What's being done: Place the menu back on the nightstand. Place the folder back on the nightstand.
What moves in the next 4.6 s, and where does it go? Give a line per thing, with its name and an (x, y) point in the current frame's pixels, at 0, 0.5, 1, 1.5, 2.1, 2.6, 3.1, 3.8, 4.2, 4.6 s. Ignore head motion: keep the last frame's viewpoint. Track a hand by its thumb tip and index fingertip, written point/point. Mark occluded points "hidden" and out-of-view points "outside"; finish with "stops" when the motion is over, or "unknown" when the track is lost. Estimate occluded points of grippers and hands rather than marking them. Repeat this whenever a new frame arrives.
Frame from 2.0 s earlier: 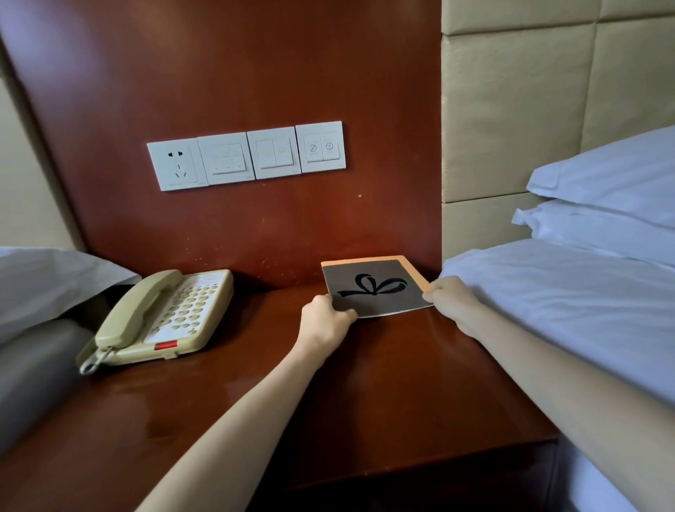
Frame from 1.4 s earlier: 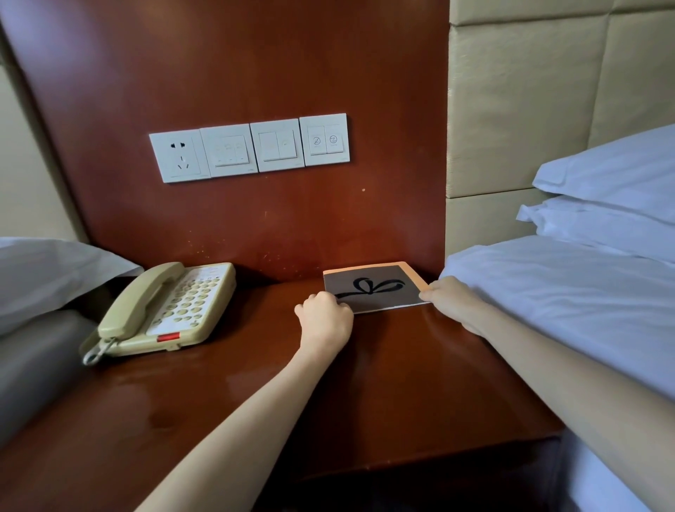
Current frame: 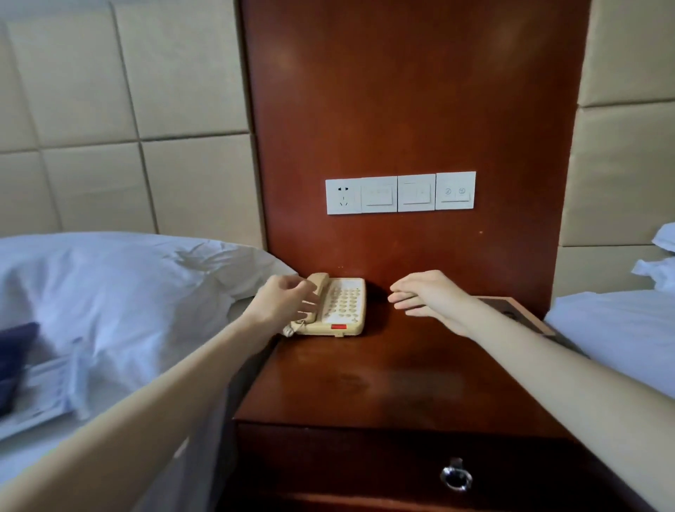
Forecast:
dark blue folder: (11, 364) (11, 364) (11, 364) outside (25, 298) (195, 274) (349, 270) (458, 276) (474, 296) (472, 313)
left hand: (307, 283)/(317, 290) (84, 325)/(101, 328) outside outside outside (130, 274)/(132, 258) (323, 291)/(316, 276) (446, 312)/(439, 286) (466, 323)/(459, 307) (459, 326)/(447, 310)
right hand: (396, 285)/(390, 291) (207, 308)/(203, 317) (15, 361)/(10, 363) outside (16, 320)/(55, 282) (197, 307)/(213, 265) (369, 300)/(375, 266) (479, 297)/(490, 272) (506, 308)/(502, 287) (498, 319)/(488, 307)

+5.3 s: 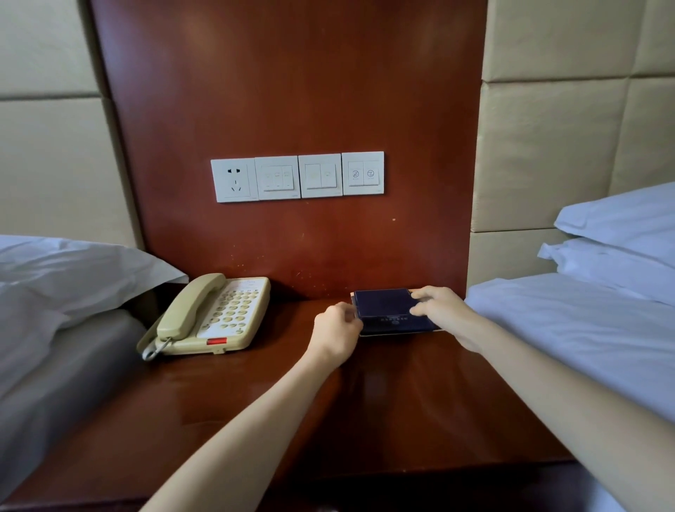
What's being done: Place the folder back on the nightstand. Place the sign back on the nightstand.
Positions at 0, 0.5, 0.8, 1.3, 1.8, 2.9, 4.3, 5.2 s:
printed sign in acrylic stand: outside outside outside outside outside outside (235, 295) (322, 269)
left hand: (354, 317)/(353, 308) (275, 291)/(290, 297) (176, 292)/(200, 297) outside outside outside (214, 331)/(224, 319) (287, 283)/(291, 275)
right hand: (412, 310)/(410, 294) (383, 286)/(371, 285) (301, 281)/(294, 284) (62, 320)/(59, 326) outside outside (282, 312)/(281, 314) (348, 289)/(347, 296)

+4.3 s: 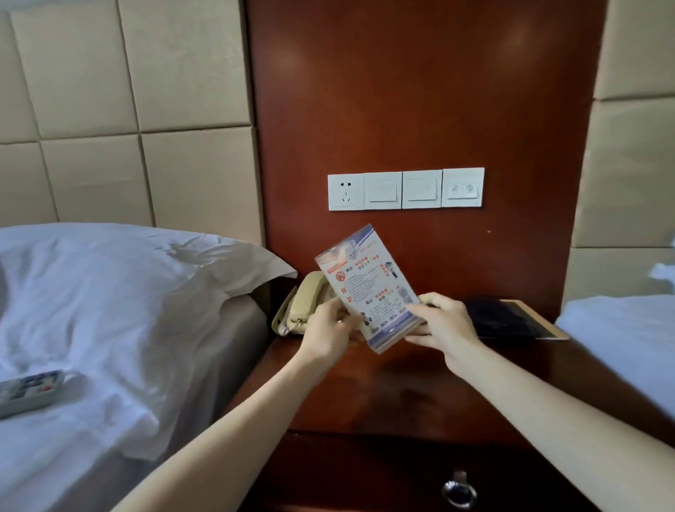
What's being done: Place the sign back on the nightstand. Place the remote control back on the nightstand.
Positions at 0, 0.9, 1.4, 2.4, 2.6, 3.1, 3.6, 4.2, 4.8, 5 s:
printed sign in acrylic stand: (369, 287) (424, 273) (419, 277) stops
gray remote control: (23, 394) (23, 394) (23, 394) (23, 394) (23, 394) (23, 394) (23, 394) (23, 394) (1, 378) (29, 343)
left hand: (357, 314)/(363, 306) (394, 283)/(399, 277) (392, 283)/(396, 279) (390, 286)/(398, 286) (382, 285)/(394, 287) (304, 297)/(321, 301) (149, 322)/(166, 321) outside outside outside/(2, 341)
right hand: (408, 305)/(405, 306) (448, 293)/(446, 300) (439, 291)/(437, 299) (456, 290)/(450, 292) (461, 287)/(455, 289) (431, 293)/(424, 296) (285, 308)/(280, 313) (66, 361)/(72, 352) (21, 371)/(29, 345) (74, 313)/(76, 292)

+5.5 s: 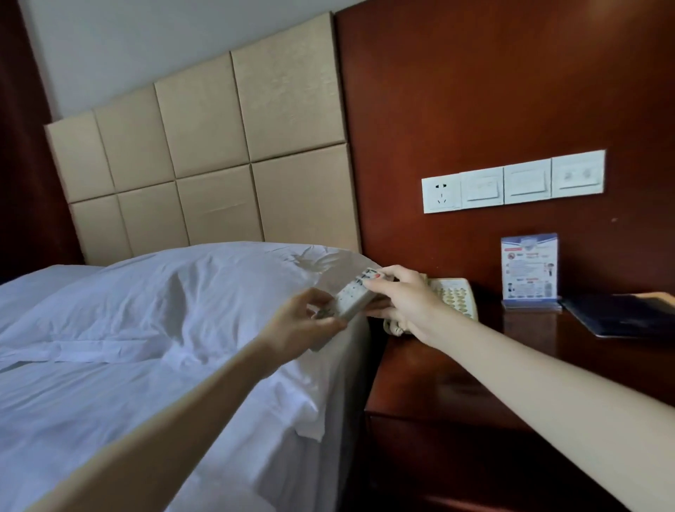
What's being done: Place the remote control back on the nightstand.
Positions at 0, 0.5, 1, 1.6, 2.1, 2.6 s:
gray remote control: (348, 303) (451, 308) (519, 336) (505, 330) (495, 318) (500, 314)
left hand: (343, 322)/(336, 302) (455, 337)/(444, 299) (527, 380)/(512, 320) (517, 354)/(498, 318) (493, 328)/(491, 312) (485, 311)/(488, 308)
right hand: (362, 282)/(364, 278) (472, 291)/(468, 288) (537, 312)/(535, 308) (508, 312)/(505, 308) (512, 317)/(505, 308) (524, 310)/(514, 307)

